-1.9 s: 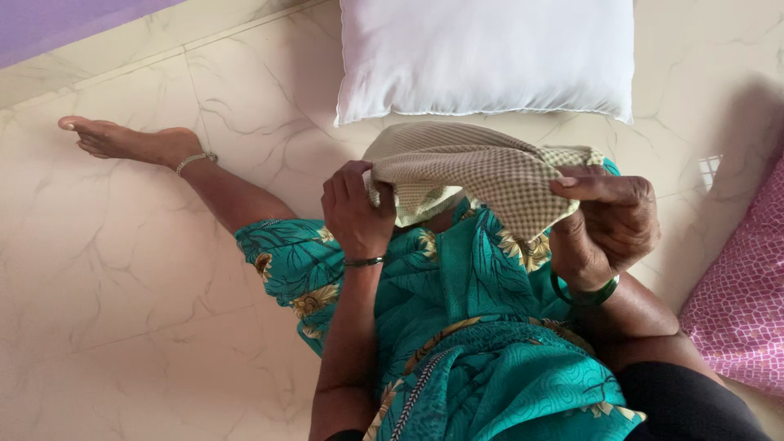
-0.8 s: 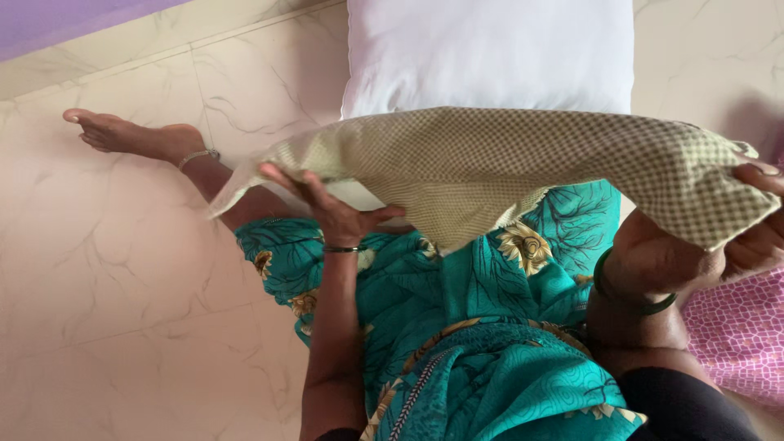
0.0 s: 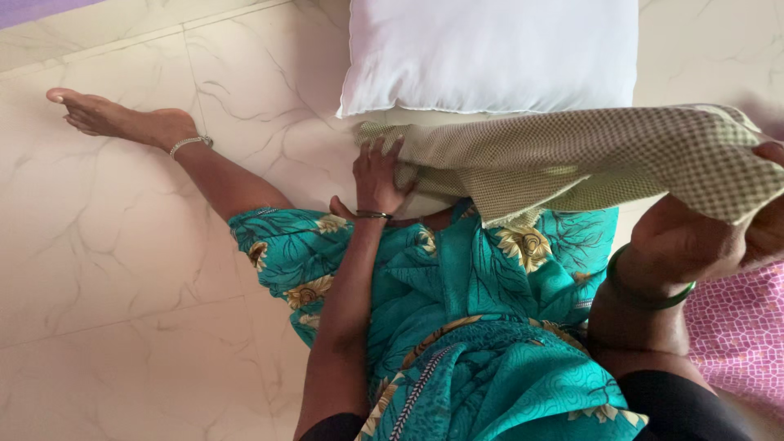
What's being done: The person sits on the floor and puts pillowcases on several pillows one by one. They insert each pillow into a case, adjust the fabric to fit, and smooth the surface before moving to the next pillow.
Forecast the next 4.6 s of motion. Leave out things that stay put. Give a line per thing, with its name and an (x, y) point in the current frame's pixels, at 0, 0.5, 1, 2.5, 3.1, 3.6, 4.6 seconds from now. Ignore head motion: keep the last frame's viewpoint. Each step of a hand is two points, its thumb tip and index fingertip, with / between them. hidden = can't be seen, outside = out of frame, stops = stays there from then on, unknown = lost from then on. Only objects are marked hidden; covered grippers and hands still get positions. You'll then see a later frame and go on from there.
green checked pillowcase: (539, 157) (495, 178) (235, 159) (264, 171) (260, 176) (255, 182) (266, 166)
white pillow: (492, 51) (492, 51) (492, 51) (508, 76) (506, 58) (486, 116) (479, 90)
left hand: (412, 181)/(398, 139) (236, 216)/(229, 202) unknown
right hand: (747, 189)/(733, 160) (777, 172)/(750, 149) outside (460, 166)/(429, 134) (509, 120)/(512, 101) (545, 193)/(540, 163) (476, 161)/(460, 144)

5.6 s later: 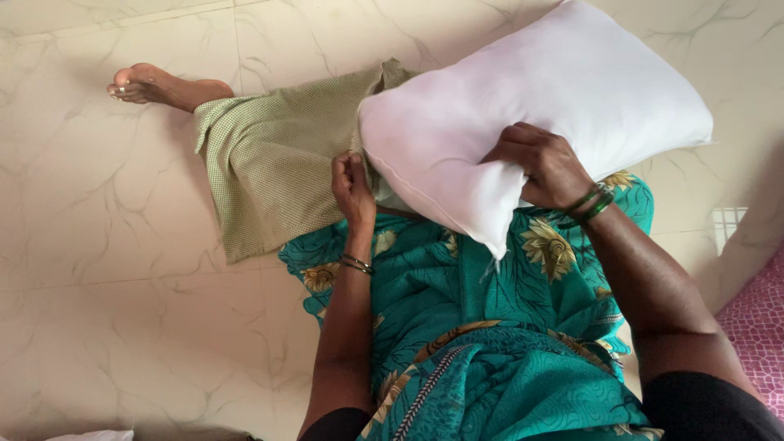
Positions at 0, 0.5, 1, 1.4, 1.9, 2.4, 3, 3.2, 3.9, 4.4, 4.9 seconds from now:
green checked pillowcase: (292, 157) (296, 176) (327, 178) (321, 180) (321, 175) (304, 170) (303, 174) (309, 163) (333, 154) (331, 149) (329, 124)
white pillow: (537, 116) (517, 100) (507, 92) (509, 93) (514, 89) (512, 99) (516, 100) (519, 96) (505, 74) (486, 76) (534, 162)
left hand: (356, 157)/(358, 157) (387, 179)/(386, 174) (453, 185)/(446, 180) (441, 166)/(435, 157) (440, 165)/(421, 144) (377, 136)/(342, 112) (383, 81)/(382, 75) (427, 104)/(423, 105) (469, 170)/(470, 150) (449, 188)/(442, 180) (402, 179)/(346, 166)
right hand: (503, 185)/(485, 161) (442, 184)/(417, 150) (410, 191)/(410, 176) (424, 192)/(423, 183) (387, 88)/(400, 10) (425, 114)/(412, 94) (431, 159)/(407, 146) (426, 170)/(419, 163) (467, 183)/(445, 142) (506, 103)/(495, 89) (504, 171)/(460, 118)

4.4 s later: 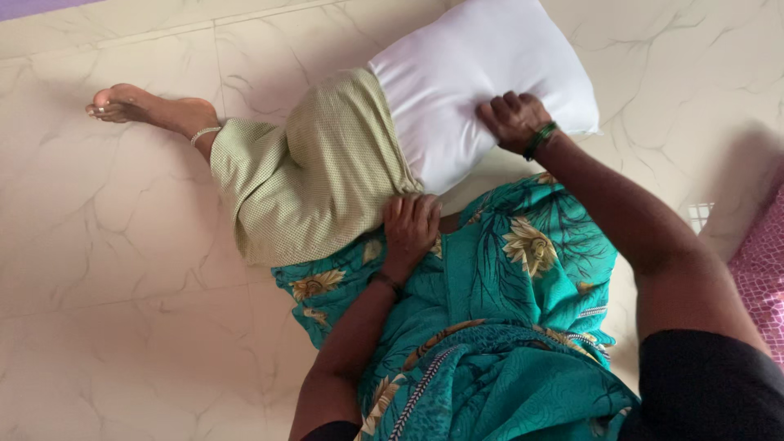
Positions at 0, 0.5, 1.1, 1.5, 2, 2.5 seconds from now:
green checked pillowcase: (318, 172) (315, 147) (357, 162) (334, 157) (341, 155) (298, 143)
white pillow: (472, 92) (521, 181) (537, 167) (519, 165) (501, 174) (506, 192)
left hand: (439, 206)/(432, 198) (391, 198)/(335, 187) (469, 241)/(468, 225) (443, 219)/(439, 202) (441, 218)/(433, 203) (396, 118)/(361, 76)
right hand: (493, 118)/(481, 104) (492, 190)/(445, 139) (429, 220)/(405, 190) (451, 195)/(430, 175) (462, 113)/(488, 103) (445, 222)/(426, 184)

